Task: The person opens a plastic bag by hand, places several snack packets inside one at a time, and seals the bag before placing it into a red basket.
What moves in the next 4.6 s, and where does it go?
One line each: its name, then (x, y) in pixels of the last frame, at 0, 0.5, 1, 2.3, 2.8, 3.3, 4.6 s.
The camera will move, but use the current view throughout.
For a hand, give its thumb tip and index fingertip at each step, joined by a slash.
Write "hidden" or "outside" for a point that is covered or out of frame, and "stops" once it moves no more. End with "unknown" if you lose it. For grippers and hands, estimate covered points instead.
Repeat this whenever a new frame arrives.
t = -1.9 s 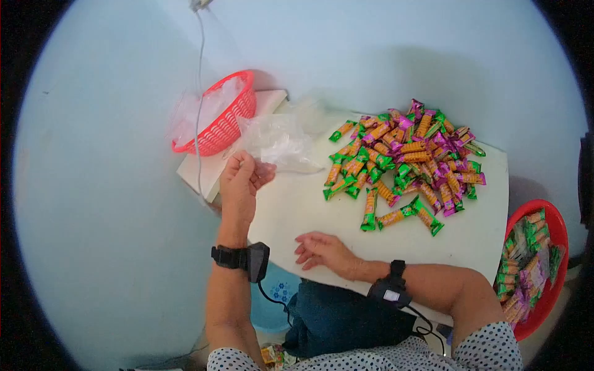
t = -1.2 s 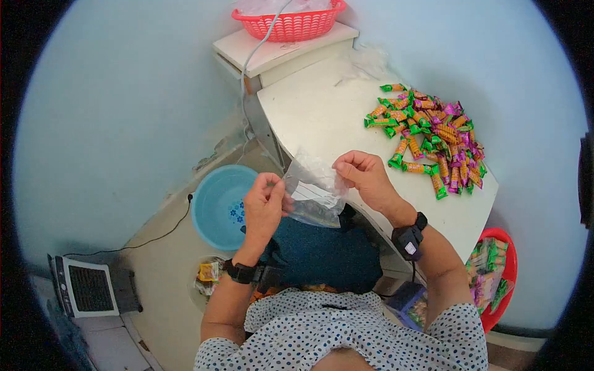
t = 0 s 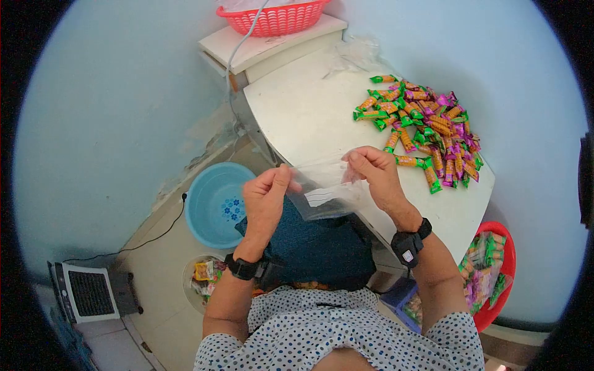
clear plastic zip bag: (323, 189) (297, 177) (300, 178) (333, 147) (342, 139) (346, 149) (348, 131)
left hand: (285, 167)/(295, 177) (248, 164)/(266, 166) (244, 170)/(262, 174) (338, 163)/(336, 160) (337, 150)/(337, 145) (349, 169)/(350, 156) (351, 148)/(350, 143)
right hand: (351, 156)/(342, 161) (333, 188)/(332, 183) (347, 161)/(345, 163) (348, 158)/(355, 158) (357, 157)/(360, 161) (363, 150)/(362, 161) (422, 171)/(417, 158)

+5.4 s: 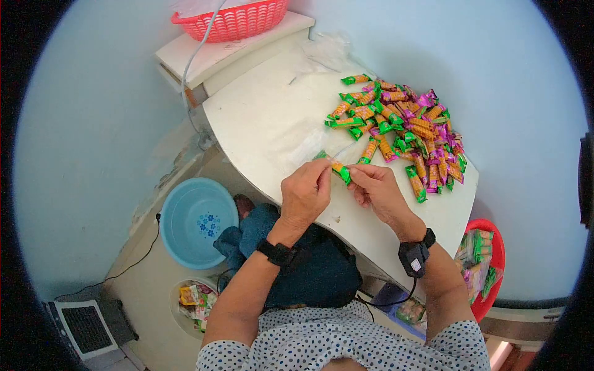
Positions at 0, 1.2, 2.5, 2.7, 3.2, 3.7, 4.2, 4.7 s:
green and orange snack packet: (335, 167) (294, 161) (294, 161) (293, 160) stops
green and orange snack packet: (368, 151) (369, 152) (373, 151) (376, 153) (358, 174) (326, 159) (303, 155) (293, 149)
right hand: (352, 169)/(344, 171) (364, 178)/(368, 158) (376, 185)/(377, 163) (376, 183)/(374, 166) (370, 183)/(364, 171) (336, 164)/(331, 161) (330, 170)/(329, 160) (331, 180)/(329, 170)

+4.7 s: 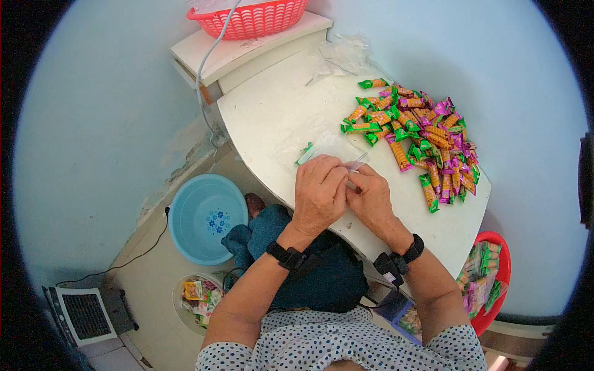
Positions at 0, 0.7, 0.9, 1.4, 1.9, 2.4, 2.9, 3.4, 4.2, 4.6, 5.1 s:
green and orange snack packet: (303, 162) (300, 159) (302, 158) (310, 158) (318, 157) (320, 160) (315, 159) (313, 160) (309, 158) (304, 159) (296, 162)
green and orange snack packet: (307, 151) (310, 151) (310, 150) (311, 150) (324, 161) (327, 162) (325, 157) (319, 158) (318, 154) (315, 153) (306, 157)
left hand: (345, 179)/(344, 172) (346, 181)/(348, 174) (345, 180)/(347, 174) (338, 194)/(345, 169) (329, 196)/(329, 170) (326, 194)/(329, 178) (326, 186)/(330, 171) (325, 184)/(331, 172) (334, 180)/(338, 163) (345, 179)/(347, 164) (350, 183)/(348, 179)
right hand: (344, 185)/(343, 174) (342, 181)/(347, 180) (341, 183)/(346, 183) (337, 188)/(342, 182) (340, 190)/(342, 185) (336, 193)/(343, 186) (336, 194)/(341, 186) (338, 196)/(339, 190) (343, 192)/(343, 190) (402, 144)/(409, 132) (398, 139)/(414, 127)

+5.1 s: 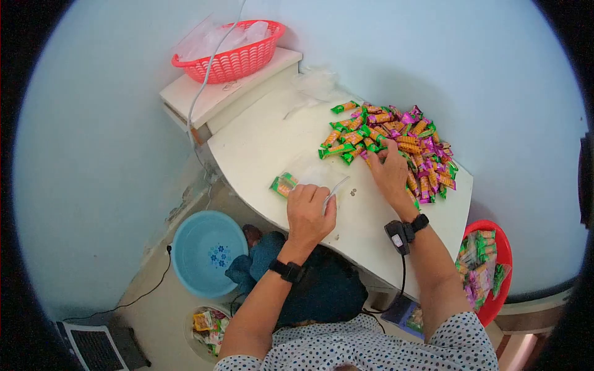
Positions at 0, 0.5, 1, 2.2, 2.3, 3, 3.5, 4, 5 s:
green and orange snack packet: hidden (375, 149) (370, 196) (301, 173) stops
green and orange snack packet: (336, 150) (336, 150) (336, 150) (336, 150) (336, 150) (336, 150) (339, 150) (373, 173) (333, 181)
right hand: (371, 154)/(384, 140) (379, 152)/(384, 143) (388, 205)/(385, 196) (326, 186)/(323, 183) (323, 187)/(321, 185) (353, 168)/(352, 167) (354, 156)/(347, 145) (388, 178)/(384, 180) (343, 187)/(342, 185)

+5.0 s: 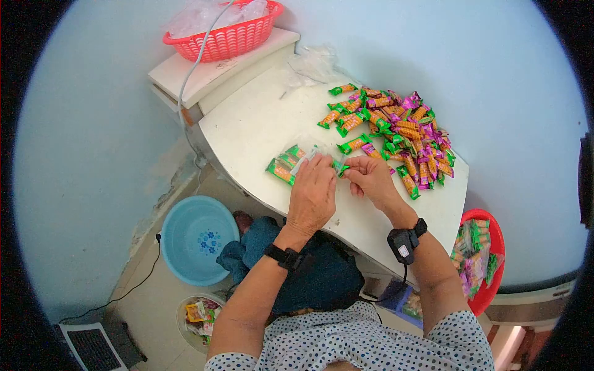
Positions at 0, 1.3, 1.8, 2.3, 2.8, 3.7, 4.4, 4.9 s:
clear plastic zip bag: (304, 160) (306, 160) (307, 160) (307, 162) (306, 164) (311, 176) stops
green and orange snack packet: (281, 172) (282, 172) (282, 171) (283, 171) (282, 172) (285, 182) stops
green and orange snack packet: (299, 154) (299, 154) (299, 154) (301, 154) (299, 156) (304, 166) hidden hidden
green and orange snack packet: (332, 164) (321, 157) (323, 157) (324, 158) (324, 161) (328, 175) stops
green and orange snack packet: (354, 145) (354, 144) (352, 145) (354, 132) (376, 155) (354, 210) (321, 197) hidden
left hand: (334, 179)/(332, 171) (336, 184)/(334, 178) (335, 187)/(335, 181) (335, 187)/(335, 181) (339, 195)/(335, 180) (326, 209)/(325, 207) (328, 212)/(326, 207) (331, 209)/(329, 202)
right hand: (344, 170)/(342, 168) (368, 155)/(362, 145) (366, 153)/(359, 139) (361, 143)/(363, 135) (383, 153)/(376, 152) (365, 220)/(368, 210) (330, 203)/(323, 196) (325, 192)/(318, 183)

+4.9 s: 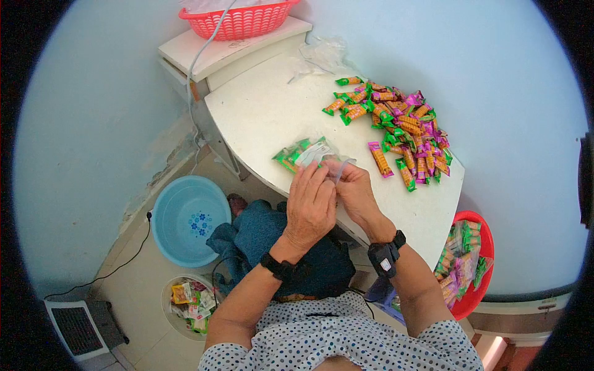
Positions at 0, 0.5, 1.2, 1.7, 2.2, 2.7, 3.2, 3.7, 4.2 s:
green and orange snack packet: (407, 175) (407, 175) (409, 176) (348, 187) (321, 172) hidden hidden hidden hidden
green and orange snack packet: hidden (382, 114) (382, 114) (382, 114) (382, 114) (382, 114) (382, 114) (378, 116) (374, 169)
right hand: (326, 174)/(320, 165) (328, 180)/(322, 171) (412, 185)/(415, 173) (359, 190)/(353, 186) (329, 172)/(327, 178) (322, 173)/(317, 177) (391, 136)/(395, 127) (387, 120)/(386, 111) (391, 177)/(389, 184)

